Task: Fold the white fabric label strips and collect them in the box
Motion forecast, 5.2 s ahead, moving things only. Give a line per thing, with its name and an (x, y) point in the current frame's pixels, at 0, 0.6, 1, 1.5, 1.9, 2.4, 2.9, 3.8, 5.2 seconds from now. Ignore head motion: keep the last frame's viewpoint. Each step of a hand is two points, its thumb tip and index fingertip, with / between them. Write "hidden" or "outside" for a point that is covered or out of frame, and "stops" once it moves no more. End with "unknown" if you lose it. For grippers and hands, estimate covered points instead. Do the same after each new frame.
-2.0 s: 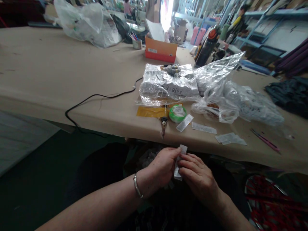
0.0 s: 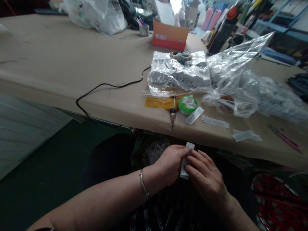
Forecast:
white fabric label strip: (186, 160) (188, 185) (185, 191) (181, 181) (179, 177) (177, 175) (181, 170) (180, 168) (175, 154)
white fabric label strip: (186, 160) (188, 185) (185, 191) (181, 181) (177, 177) (175, 175) (179, 170) (178, 168) (172, 154)
left hand: (195, 148)/(195, 153) (200, 173)/(202, 185) (200, 182)/(197, 196) (196, 170)/(193, 180) (191, 166)/(190, 176) (189, 166)/(189, 175) (192, 170)/(188, 181) (189, 175)/(188, 179) (177, 156)/(179, 160)
right hand: (191, 171)/(185, 169) (204, 184)/(188, 164) (201, 191)/(188, 178) (187, 178)/(183, 161) (189, 167)/(186, 161) (186, 169)/(183, 155) (185, 169)/(182, 152) (183, 170)/(179, 157) (178, 155)/(181, 159)

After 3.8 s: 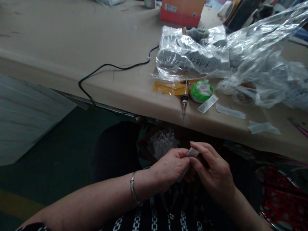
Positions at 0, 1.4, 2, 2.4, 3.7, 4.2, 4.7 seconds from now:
white fabric label strip: (191, 157) (185, 143) (180, 128) (181, 125) hidden hidden hidden
white fabric label strip: (191, 157) (185, 143) (180, 128) (181, 125) hidden hidden hidden
white fabric label strip: hidden hidden hidden hidden (207, 104) (195, 136) (192, 143)
white fabric label strip: hidden (230, 111) (230, 111) (230, 111) (230, 111) (230, 111) (227, 117)
left hand: (200, 164)/(199, 168) (188, 145)/(190, 149) (178, 125)/(181, 129) (179, 122)/(182, 126) (173, 131)/(176, 132) (204, 130)/(205, 133) (202, 135)/(202, 137)
right hand: (193, 160)/(190, 146) (189, 144)/(191, 148) (185, 126)/(184, 129) (186, 123)/(185, 126) (204, 120)/(203, 112) (206, 143)/(202, 137) (225, 127)/(222, 124)

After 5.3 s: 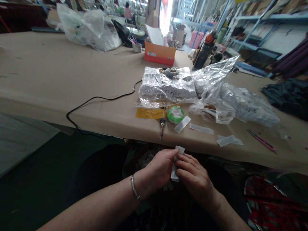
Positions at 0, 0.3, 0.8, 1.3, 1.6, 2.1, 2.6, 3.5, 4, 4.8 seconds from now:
white fabric label strip: (177, 163) (175, 165) (178, 171) (175, 167) (174, 167) (173, 176) (172, 197) (169, 184) (165, 166) (157, 152)
white fabric label strip: (177, 163) (176, 165) (178, 170) hidden hidden hidden hidden hidden hidden hidden
white fabric label strip: (227, 140) (227, 140) (220, 145) (175, 167) (174, 167) (173, 176) (173, 197) (169, 184) (165, 166) (158, 152)
left hand: (183, 154)/(185, 157) (184, 155)/(185, 157) (185, 157)/(188, 161) (181, 157)/(183, 159) (181, 156)/(182, 159) (182, 163)/(184, 168) (188, 188)/(185, 200) (181, 174)/(178, 185) (168, 165)/(168, 169) (156, 150)/(159, 153)
right hand: (179, 172)/(175, 175) (200, 163)/(198, 154) (221, 154)/(216, 150) (179, 176)/(172, 174) (177, 176)/(172, 175) (184, 171)/(182, 160) (186, 196)/(176, 183) (176, 171)/(178, 174) (169, 164)/(171, 169) (161, 150)/(162, 153)

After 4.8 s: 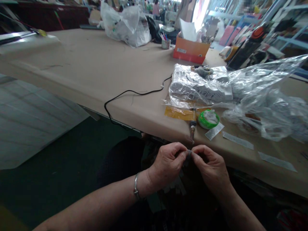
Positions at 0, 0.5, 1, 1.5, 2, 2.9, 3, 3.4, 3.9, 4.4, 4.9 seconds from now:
white fabric label strip: (188, 156) (190, 150) (188, 162) (183, 167) (182, 166) (180, 166) (180, 166) (187, 173) (187, 166) (190, 150) (191, 149)
white fabric label strip: (188, 156) (190, 150) (188, 162) (183, 167) (182, 166) (180, 166) (180, 166) (187, 173) (187, 166) (190, 150) (191, 149)
left hand: (188, 153)/(190, 157) (190, 148)/(191, 152) (191, 151)/(189, 155) (183, 152)/(181, 155) (182, 152)/(180, 155) (182, 152)/(181, 155) (181, 152)/(180, 156) (188, 164)/(187, 170) (189, 160)/(188, 164) (190, 148)/(191, 151) (189, 147)/(191, 149)
right hand: (192, 154)/(192, 157) (194, 150)/(194, 152) (192, 155)/(191, 152) (180, 178)/(178, 182) (180, 178)/(179, 182) (173, 183)/(171, 187) (174, 184)/(173, 185) (195, 169)/(194, 166) (191, 161)/(192, 165) (194, 150)/(194, 152) (195, 148)/(194, 150)

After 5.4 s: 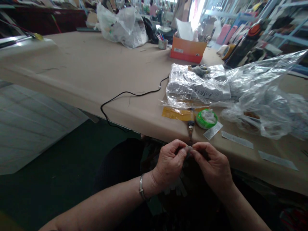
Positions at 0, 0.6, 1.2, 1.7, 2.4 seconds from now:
white fabric label strip: (213, 131) (212, 131) (201, 169) (197, 176) (204, 180)
white fabric label strip: (237, 140) (237, 140) (237, 140) (233, 146) (209, 182)
left hand: (187, 149)/(189, 153) (175, 156)/(179, 156) (207, 157)/(210, 163) (207, 164)/(208, 166) (220, 168)/(220, 173)
right hand: (193, 153)/(194, 151) (218, 132)/(218, 130) (210, 179)/(203, 179) (229, 154)/(227, 146) (211, 189)/(203, 187)

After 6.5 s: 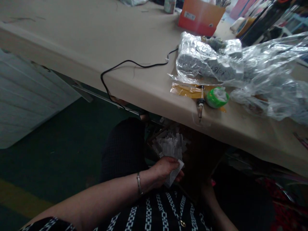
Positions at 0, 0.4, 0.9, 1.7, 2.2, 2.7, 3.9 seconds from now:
white fabric label strip: (174, 173) (176, 165) (187, 161) (193, 170) (192, 167) (191, 150) (197, 128)
white fabric label strip: (174, 173) (176, 165) (187, 161) (193, 170) (192, 167) (191, 150) (197, 128)
left hand: (184, 163)/(182, 169) (183, 156)/(184, 161) (197, 153)/(196, 160) (208, 166)/(203, 174) (211, 162)/(204, 168) (200, 151)/(196, 142) (197, 125)/(198, 131)
right hand: (198, 174)/(197, 169) (208, 167)/(210, 159) (192, 151)/(193, 154) (198, 164)/(191, 149) (199, 164)/(195, 149) (198, 149)/(196, 149) (201, 126)/(200, 130)

